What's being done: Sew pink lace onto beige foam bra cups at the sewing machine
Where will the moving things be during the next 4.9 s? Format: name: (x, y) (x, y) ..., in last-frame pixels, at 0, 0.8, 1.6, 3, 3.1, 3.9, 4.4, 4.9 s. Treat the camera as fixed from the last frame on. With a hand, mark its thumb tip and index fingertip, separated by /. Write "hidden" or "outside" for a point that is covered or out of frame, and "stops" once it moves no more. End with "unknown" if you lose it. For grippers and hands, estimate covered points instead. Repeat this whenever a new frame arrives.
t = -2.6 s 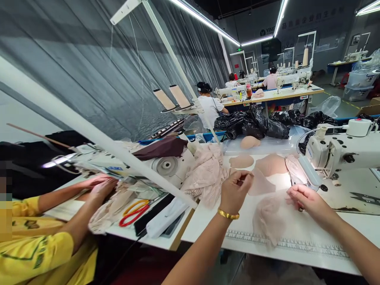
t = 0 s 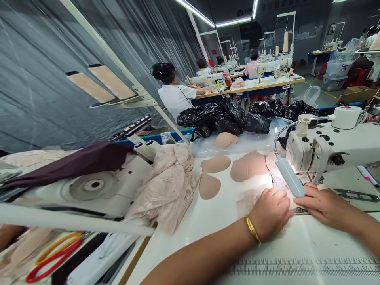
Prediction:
beige foam bra cup: (290, 207) (290, 197) (285, 187) (290, 234) (289, 234) (290, 233) (276, 220) (290, 212)
pink lace piece: (252, 206) (287, 203) (280, 183) (279, 237) (279, 237) (283, 240) (268, 219) (293, 254)
left hand: (293, 212)/(284, 210) (292, 203)/(288, 200) (279, 188)/(285, 186) (273, 225)/(270, 209) (273, 223)/(271, 209) (276, 219)/(279, 211) (261, 205)/(262, 201) (283, 254)/(284, 261)
right hand: (307, 202)/(295, 206) (306, 196)/(302, 201) (303, 196)/(300, 200) (300, 233)/(302, 199) (299, 233)/(301, 200) (301, 230)/(300, 205) (294, 235)/(288, 214) (303, 208)/(299, 217)

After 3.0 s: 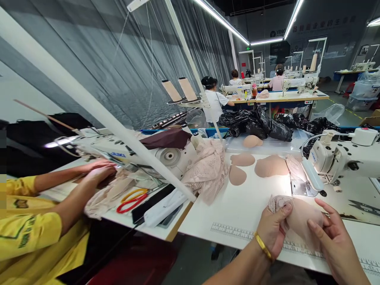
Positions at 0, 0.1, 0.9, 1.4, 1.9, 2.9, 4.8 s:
beige foam bra cup: (303, 219) (303, 219) (303, 219) (293, 205) (304, 206) (305, 206) (309, 198)
pink lace piece: (294, 220) (294, 220) (296, 223) (287, 203) (304, 238) (306, 226) (311, 207)
left hand: (293, 204)/(289, 198) (292, 203)/(289, 198) (295, 200)/(296, 200) (286, 187)/(284, 188) (295, 235)/(296, 239) (293, 212)/(299, 217) (303, 193)/(302, 199)
right hand: (312, 220)/(315, 199) (311, 221)/(314, 200) (313, 219)/(312, 203) (307, 220)/(302, 208) (316, 205)/(311, 213) (320, 197)/(310, 199) (324, 198)/(316, 202)

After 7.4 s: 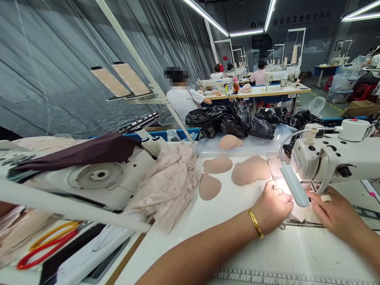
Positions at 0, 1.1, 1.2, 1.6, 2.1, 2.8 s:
beige foam bra cup: (297, 210) (300, 213) (300, 212) (286, 191) (280, 174) (280, 176)
pink lace piece: (296, 211) (300, 214) (300, 213) (285, 189) (279, 171) (280, 175)
pink lace piece: (274, 165) (274, 165) (274, 165) (274, 165) (272, 155) (258, 202)
left hand: (286, 202)/(288, 206) (291, 215)/(289, 217) (291, 213)/(289, 215) (284, 195)/(283, 199) (268, 142)/(269, 145) (270, 206)/(275, 203)
right hand: (315, 201)/(304, 199) (312, 212)/(306, 219) (311, 210)/(306, 217) (308, 207)/(303, 212) stops

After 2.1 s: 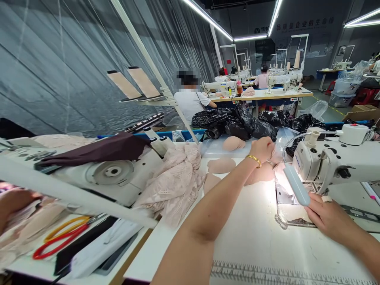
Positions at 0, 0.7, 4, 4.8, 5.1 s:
beige foam bra cup: (282, 176) (163, 278) stops
pink lace piece: (281, 173) (161, 276) stops
pink lace piece: (275, 156) (261, 200) (276, 245) (260, 237) (269, 244)
black thread snips: (363, 215) (363, 215) (329, 224) (360, 257) outside
left hand: (271, 144)/(272, 147) (272, 206)/(276, 203) (288, 257)/(286, 216) (214, 197)/(225, 182) (254, 223)/(267, 209)
right hand: (309, 207)/(304, 209) (308, 206)/(305, 211) (339, 231)/(333, 223) unknown

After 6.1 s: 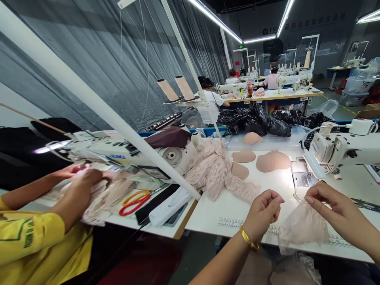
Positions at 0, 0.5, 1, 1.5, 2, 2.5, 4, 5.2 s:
pink lace piece: (302, 226) (307, 225) (303, 223) (292, 211) (299, 218) (300, 217) (275, 183) (300, 187)
beige foam bra cup: (240, 171) (240, 171) (240, 171) (237, 170) (293, 197) (298, 199) (305, 190) (303, 182)
left hand: (283, 198)/(283, 204) (303, 222)/(297, 205) (291, 199)/(278, 206) (244, 167)/(243, 168) (286, 188)/(284, 189) (294, 195)/(289, 189) (301, 195)/(300, 196) (303, 183)/(298, 182)
right hand: (307, 198)/(309, 207) (313, 206)/(310, 209) (318, 196)/(315, 205) (306, 186)/(305, 190) (310, 184)/(303, 189) (314, 191)/(310, 193) (320, 196)/(309, 200) (319, 187)/(316, 192)

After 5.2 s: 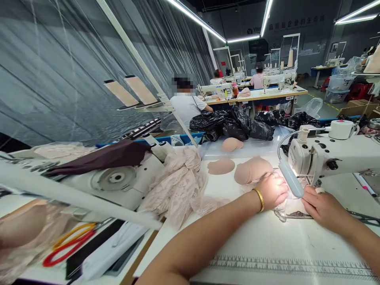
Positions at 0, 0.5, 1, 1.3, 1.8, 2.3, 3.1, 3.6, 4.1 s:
pink lace piece: (284, 202) (259, 198) (279, 242) (277, 247) (284, 248) (284, 245) (296, 255) (297, 237) (297, 235)
beige foam bra cup: (287, 196) (281, 199) (287, 242) (288, 243) (295, 244) (293, 244) (294, 220) (300, 209) (300, 209)
left hand: (288, 195)/(284, 194) (288, 230)/(294, 221) (268, 224)/(271, 215) (272, 229)/(274, 218) (273, 231)/(278, 221) (280, 231)/(283, 216) (281, 237)/(283, 247) (285, 224)/(286, 228) (286, 222)/(286, 225)
right hand: (305, 200)/(302, 205) (292, 203)/(290, 196) (298, 258)/(296, 225) (301, 251)/(299, 224) (313, 236)/(311, 226) (310, 239)/(309, 228) (301, 208)/(299, 217) unknown

